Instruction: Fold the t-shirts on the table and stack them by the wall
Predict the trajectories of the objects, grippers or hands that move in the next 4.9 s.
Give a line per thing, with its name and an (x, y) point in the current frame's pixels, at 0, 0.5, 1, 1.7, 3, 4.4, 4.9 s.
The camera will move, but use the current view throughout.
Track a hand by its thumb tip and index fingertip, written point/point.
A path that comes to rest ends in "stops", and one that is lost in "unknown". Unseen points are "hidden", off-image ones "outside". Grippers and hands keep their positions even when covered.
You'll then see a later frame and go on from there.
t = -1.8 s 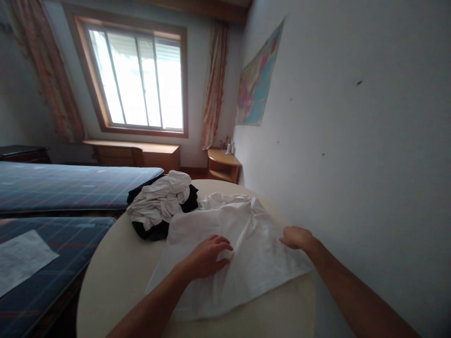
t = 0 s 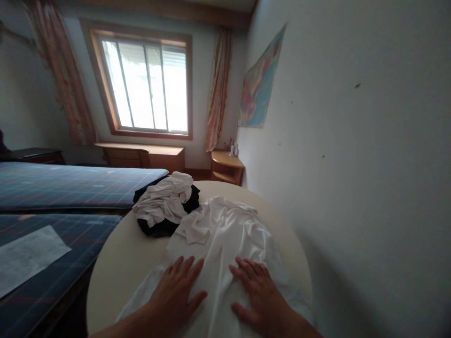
white t-shirt: (222, 265) (227, 262) (226, 258) (228, 258) (222, 259) (221, 263) (212, 261)
left hand: (202, 290)/(203, 261) (211, 232)/(209, 218) (210, 234)/(211, 222) (211, 233)/(210, 219) (201, 230)/(200, 217) (202, 238)/(203, 230) (164, 206)/(156, 197)
right hand: (235, 310)/(230, 268) (256, 221)/(250, 216) (259, 214)/(258, 216) (252, 207)/(250, 202) (218, 222)/(216, 215) (234, 215)/(231, 208) (220, 222)/(218, 211)

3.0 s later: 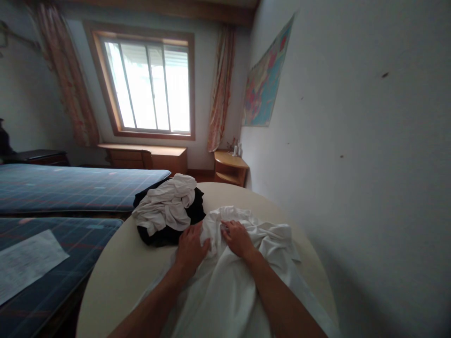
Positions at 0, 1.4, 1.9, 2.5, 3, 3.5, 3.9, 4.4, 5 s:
white t-shirt: (229, 272) (228, 277) (218, 274) (224, 273) (225, 276) (228, 272) stops
left hand: (206, 238)/(204, 224) (206, 248)/(208, 238) (165, 212)/(156, 203) (213, 248)/(212, 231) (214, 241)/(207, 238) (217, 234)/(215, 223) (222, 238)/(221, 226) (215, 236)/(214, 225) (216, 236)/(214, 225)
right hand: (223, 229)/(221, 221) (241, 221)/(237, 214) (225, 229)/(224, 216) (226, 229)/(226, 223) (219, 245)/(217, 236) (254, 228)/(251, 222) (263, 217)/(259, 212) (278, 229)/(279, 230) (289, 223)/(285, 221)

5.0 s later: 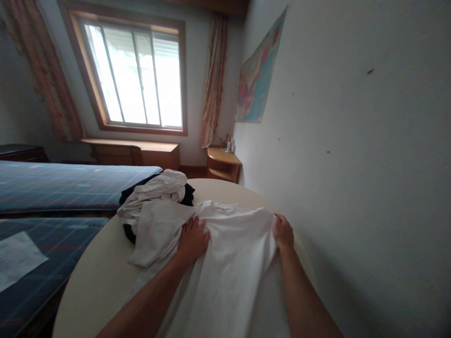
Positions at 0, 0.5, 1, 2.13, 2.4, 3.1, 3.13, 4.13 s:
left hand: (206, 232)/(205, 221) (216, 243)/(220, 233) (217, 237)/(219, 227) (213, 234)/(215, 224) (213, 235)/(215, 224) (219, 237)/(220, 226) (219, 238)/(221, 226) (214, 236)/(212, 223)
right hand: (278, 217)/(274, 216) (255, 218)/(251, 209) (227, 221)/(234, 213) (290, 210)/(290, 210) (281, 214)/(284, 217) (249, 237)/(249, 232) (253, 233)/(253, 229) unknown

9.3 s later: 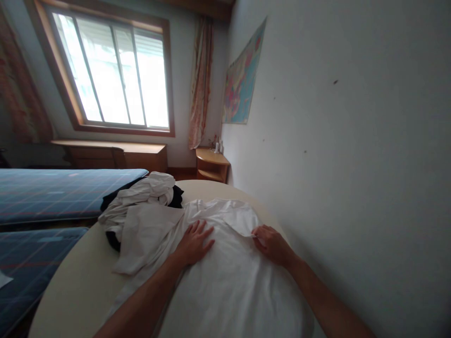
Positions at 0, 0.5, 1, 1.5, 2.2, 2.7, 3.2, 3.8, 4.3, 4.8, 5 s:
white t-shirt: (216, 268) (214, 266) (214, 265) (214, 262) (213, 257) (216, 255) (217, 259) (216, 261) (217, 264) (215, 264) (213, 263)
left hand: (212, 241)/(214, 228) (212, 241)/(214, 228) (213, 241)/(215, 228) (213, 238)/(214, 227) (203, 222)/(202, 212) (203, 213)/(199, 204) (220, 228)/(218, 218) (215, 233)/(218, 221) (221, 241)/(221, 223) (223, 243)/(221, 223) (213, 229)/(217, 223)
right hand: (255, 239)/(252, 240) (231, 228)/(233, 222) (230, 221)/(230, 222) (232, 218)/(239, 210) unknown

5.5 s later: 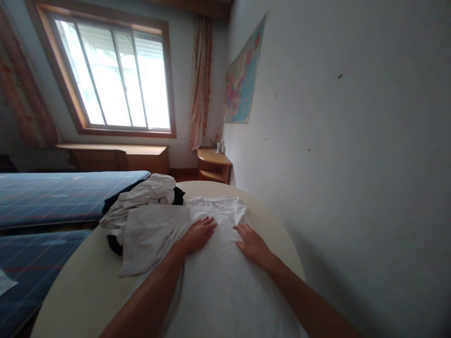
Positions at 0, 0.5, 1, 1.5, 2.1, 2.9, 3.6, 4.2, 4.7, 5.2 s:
left hand: (212, 231)/(218, 225) (188, 227)/(191, 223) (146, 240)/(144, 236) (141, 229)/(137, 221) (176, 234)/(182, 232) (170, 233)/(171, 236) (165, 231)/(165, 232) (175, 218)/(174, 221) (175, 218)/(173, 220) unknown
right hand: (239, 239)/(232, 227) (235, 244)/(233, 234) (245, 241)/(241, 232) (243, 231)/(244, 230) stops

